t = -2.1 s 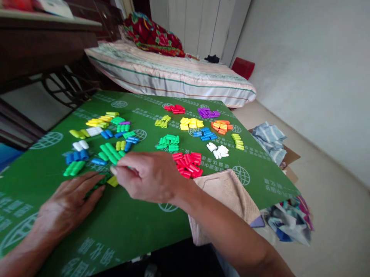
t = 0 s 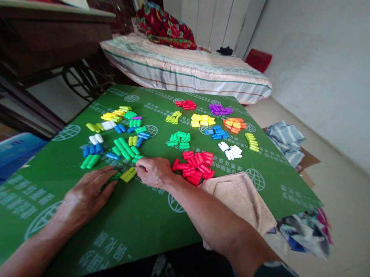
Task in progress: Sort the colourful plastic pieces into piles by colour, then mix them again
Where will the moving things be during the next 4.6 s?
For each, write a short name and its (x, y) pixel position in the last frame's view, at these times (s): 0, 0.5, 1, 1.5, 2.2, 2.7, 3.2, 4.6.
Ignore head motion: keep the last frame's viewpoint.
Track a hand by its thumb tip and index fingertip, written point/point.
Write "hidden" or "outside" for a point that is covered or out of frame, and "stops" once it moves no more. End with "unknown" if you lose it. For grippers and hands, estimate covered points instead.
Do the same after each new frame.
small bunch of green plastic pieces: (90, 162) (90, 162) (90, 162) (95, 162) (101, 163) (106, 166) (108, 168) (102, 175)
small bunch of green plastic pieces: (114, 177) (126, 170) (126, 168) (120, 171) stops
small bunch of green plastic pieces: (103, 186) (110, 182) (116, 179) (109, 184) stops
bunch of blue plastic pieces: (92, 150) (92, 150) (92, 150) (92, 150) (103, 148) (99, 152) stops
left hand: (115, 184)/(119, 173) (125, 177)/(129, 166) (125, 178)/(127, 167) unknown
right hand: (137, 168)/(137, 171) (138, 167)/(137, 171) (137, 167)/(136, 170) (137, 167)/(137, 170) (137, 168)/(136, 170) (137, 167)/(137, 170) (137, 169)/(137, 172) (134, 176)/(133, 181)

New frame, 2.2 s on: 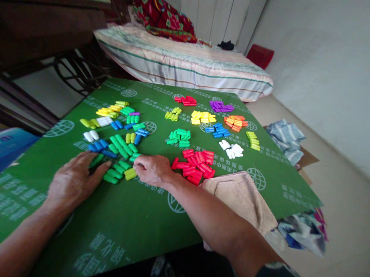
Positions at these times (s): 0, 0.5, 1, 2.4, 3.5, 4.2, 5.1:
small bunch of green plastic pieces: (97, 161) (102, 164) (103, 166) (95, 174) (100, 166) (165, 142) (161, 143)
left hand: (110, 163)/(98, 154) (109, 166)/(106, 158) (107, 169)/(107, 162) (103, 177)/(100, 170) (101, 170)/(104, 166) (161, 143)/(163, 140) (128, 134)/(132, 133)
right hand: (135, 166)/(134, 169) (135, 166)/(135, 169) (134, 167)/(135, 170) (131, 175)/(131, 180) (131, 173)/(128, 178) (135, 174)/(130, 179) (134, 175)/(131, 181)

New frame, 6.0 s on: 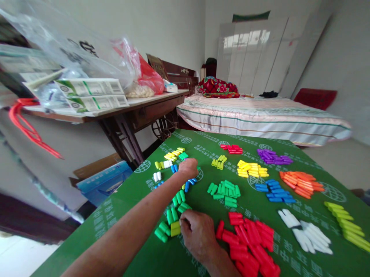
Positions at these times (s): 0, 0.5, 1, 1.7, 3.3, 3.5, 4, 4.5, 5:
small bunch of green plastic pieces: (198, 168) (218, 180) (217, 183) stops
small bunch of green plastic pieces: hidden hidden hidden hidden hidden (172, 195) (178, 211) (174, 202) (205, 177)
row of green plastic pieces: (184, 208) (184, 208) (184, 208) (184, 208) hidden hidden (188, 208) (191, 204) (186, 208)
left hand: (196, 172)/(195, 168) (213, 181)/(214, 180) (211, 181)/(212, 184) (167, 188)/(178, 182) unknown
right hand: (185, 220)/(182, 228) (186, 221)/(183, 227) (187, 222)/(182, 227) (185, 221)/(182, 228) (184, 222)/(181, 228) (183, 219)/(181, 216) (189, 205)/(190, 208) (192, 201)/(194, 205) (186, 207)/(187, 209)

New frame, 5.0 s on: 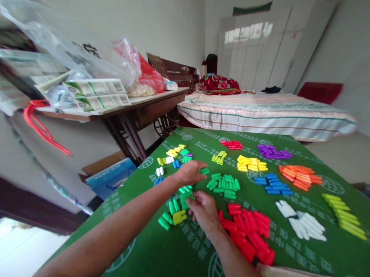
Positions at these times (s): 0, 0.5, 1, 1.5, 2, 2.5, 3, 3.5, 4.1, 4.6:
small bunch of green plastic pieces: (204, 171) (223, 168) (226, 170) (224, 174) stops
row of green plastic pieces: (186, 199) (188, 202) (188, 200) (187, 199) (185, 201) (185, 204) (186, 206) stops
bunch of blue plastic pieces: (159, 181) (159, 181) (159, 181) (159, 181) (160, 183) (161, 186) (157, 191) (157, 191) (158, 189) (157, 186)
left hand: (204, 177)/(207, 168) (219, 172)/(222, 169) (221, 171)/(226, 172) (217, 169)/(223, 167) (173, 185)/(181, 176) (164, 191)/(171, 181) (158, 195)/(166, 185) (158, 197)/(166, 187) (158, 196)/(166, 189) (158, 196)/(164, 193)
right hand: (186, 198)/(188, 200) (186, 200)/(185, 201) (184, 199)/(181, 197) (186, 199)/(186, 200) (186, 200)/(187, 203) (186, 202)/(188, 204) (184, 205)/(189, 207) stops

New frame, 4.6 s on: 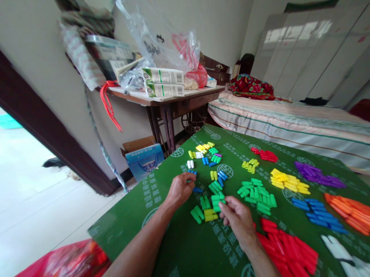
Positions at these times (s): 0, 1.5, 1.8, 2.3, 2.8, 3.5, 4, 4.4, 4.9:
row of green plastic pieces: (218, 202) (218, 202) (218, 203) (218, 203) (218, 203) (234, 193) (284, 208) (278, 207) (278, 208)
left hand: (191, 184)/(197, 183) (192, 183)/(197, 183) (191, 183)/(196, 184) (192, 182)/(197, 183) (194, 181)/(196, 181) (197, 177)/(197, 177) (198, 177)/(198, 178) (197, 177)/(197, 177) (195, 178)/(196, 179)
right hand: (219, 202)/(219, 204) (219, 201)/(219, 204) (219, 202)/(219, 204) (219, 202)/(220, 205) (219, 201)/(219, 204) (236, 195)/(236, 195) (286, 204)/(286, 204) (279, 200)/(278, 199) (279, 199)/(279, 203)

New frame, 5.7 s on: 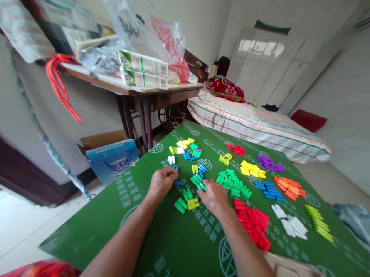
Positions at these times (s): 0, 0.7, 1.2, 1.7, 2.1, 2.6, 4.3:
small bunch of green plastic pieces: (201, 185) (210, 186) (243, 173) (239, 177) stops
right hand: (199, 191)/(203, 187) (207, 190)/(208, 187) (242, 175)/(243, 175) (239, 172)/(242, 180) (231, 170)/(232, 173) (192, 181)/(197, 178) (182, 195)/(189, 191)

